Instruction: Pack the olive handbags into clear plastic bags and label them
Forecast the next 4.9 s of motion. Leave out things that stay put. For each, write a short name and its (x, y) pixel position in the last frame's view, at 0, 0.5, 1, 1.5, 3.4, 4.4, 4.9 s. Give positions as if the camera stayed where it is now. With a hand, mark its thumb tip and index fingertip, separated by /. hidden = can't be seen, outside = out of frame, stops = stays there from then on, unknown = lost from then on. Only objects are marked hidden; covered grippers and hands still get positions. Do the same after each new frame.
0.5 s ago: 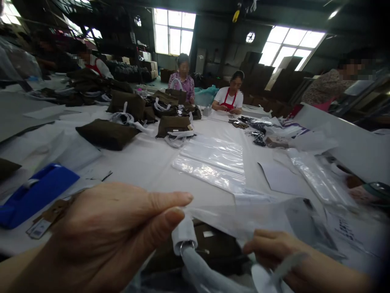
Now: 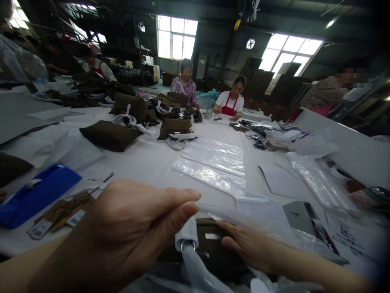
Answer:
olive handbag: (204, 252) (207, 243) (204, 234) (193, 229) (217, 227) (210, 218) (221, 222)
clear plastic bag: (238, 236) (206, 222) (211, 221) (195, 219) (219, 207) (210, 241) (219, 243)
left hand: (187, 209)/(203, 200) (199, 157)/(189, 161) (231, 201)/(233, 180) (231, 194)/(223, 190) (152, 184)/(161, 167) (170, 244)/(167, 257) (267, 237)/(269, 235)
right hand: (226, 237)/(215, 223) (256, 202)/(250, 207) (237, 213)/(232, 204) (232, 211)/(223, 203) (317, 222)/(293, 194) (274, 280)/(273, 291) (299, 263)/(293, 254)

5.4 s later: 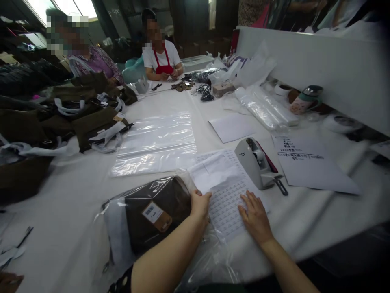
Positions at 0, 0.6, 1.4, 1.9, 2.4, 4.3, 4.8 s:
olive handbag: (149, 218) (149, 218) (149, 218) (149, 218) (149, 218) (149, 218) (131, 208)
clear plastic bag: (155, 236) (155, 236) (155, 236) (155, 236) (155, 236) (155, 236) (123, 201)
sheet of sticker labels: (224, 191) (227, 187) (228, 189) (228, 189) (199, 246) stops
left hand: (213, 192)/(205, 188) (218, 185)/(223, 184) (212, 179)/(218, 183) (211, 179)/(218, 184) (201, 211)/(194, 185) unknown
right hand: (241, 205)/(241, 195) (227, 186)/(223, 184) (228, 186)/(226, 184) (228, 187)/(225, 185) (227, 182)/(228, 179) unknown

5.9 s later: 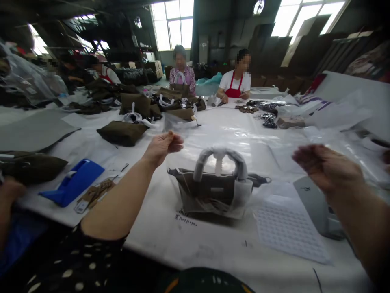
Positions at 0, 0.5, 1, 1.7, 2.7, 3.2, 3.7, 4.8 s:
olive handbag: (216, 192) (210, 174) (213, 184) (216, 189) (222, 182) (219, 186) (214, 186) (221, 203)
clear plastic bag: (222, 175) (213, 185) (211, 204) (222, 210) (204, 202) (214, 210) (222, 209) (220, 210)
left hand: (171, 128)/(176, 137) (168, 184)/(172, 192) (165, 230)/(170, 232) (202, 192)/(201, 193) (215, 200)/(208, 186) (214, 201)/(205, 189) (207, 202)/(197, 191) (185, 243)/(189, 249)
right hand: (317, 145)/(314, 145) (282, 198)/(279, 201) (226, 288)/(219, 249) (203, 249)/(205, 264) (356, 214)/(361, 208) (348, 232)/(360, 243) (204, 191)/(206, 185) (239, 239)/(243, 259)

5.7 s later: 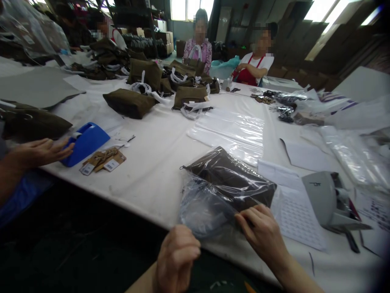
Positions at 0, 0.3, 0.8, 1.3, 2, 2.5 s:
left hand: (190, 250)/(198, 244) (210, 201)/(211, 185) (210, 199)/(213, 184) (213, 199)/(223, 189) (214, 202)/(222, 192) (216, 208)/(220, 192)
right hand: (238, 217)/(241, 225) (234, 204)/(232, 201) (254, 203)/(250, 192) unknown

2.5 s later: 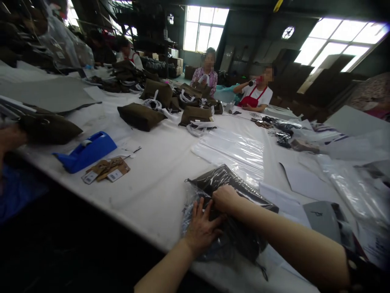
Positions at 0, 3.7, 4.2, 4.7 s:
olive handbag: (197, 116) (197, 116) (195, 118) (194, 177)
left hand: (220, 232)/(225, 214) (202, 135)/(202, 132) (203, 86)/(201, 85) (227, 120)/(220, 128)

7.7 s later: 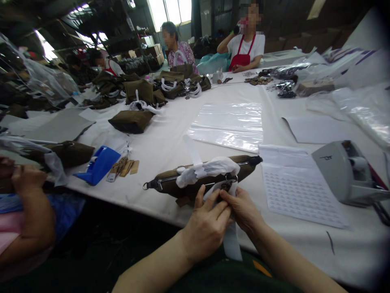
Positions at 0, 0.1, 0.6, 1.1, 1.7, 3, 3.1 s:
white tissue wrapping strip: (229, 216) (222, 211) (210, 194) (211, 199) (215, 202) (214, 192) (214, 192)
left hand: (227, 222)/(235, 211) (221, 222)/(213, 197) (215, 198)/(206, 180) (203, 182)/(198, 171) (216, 179)/(216, 167) (208, 192)/(209, 180) (208, 192)/(210, 180)
right hand: (220, 190)/(220, 189) (219, 185)/(220, 185) (234, 183)/(218, 180) (217, 182)/(217, 178) (219, 184)/(218, 179) (215, 183)/(215, 180) (215, 183)/(215, 180)

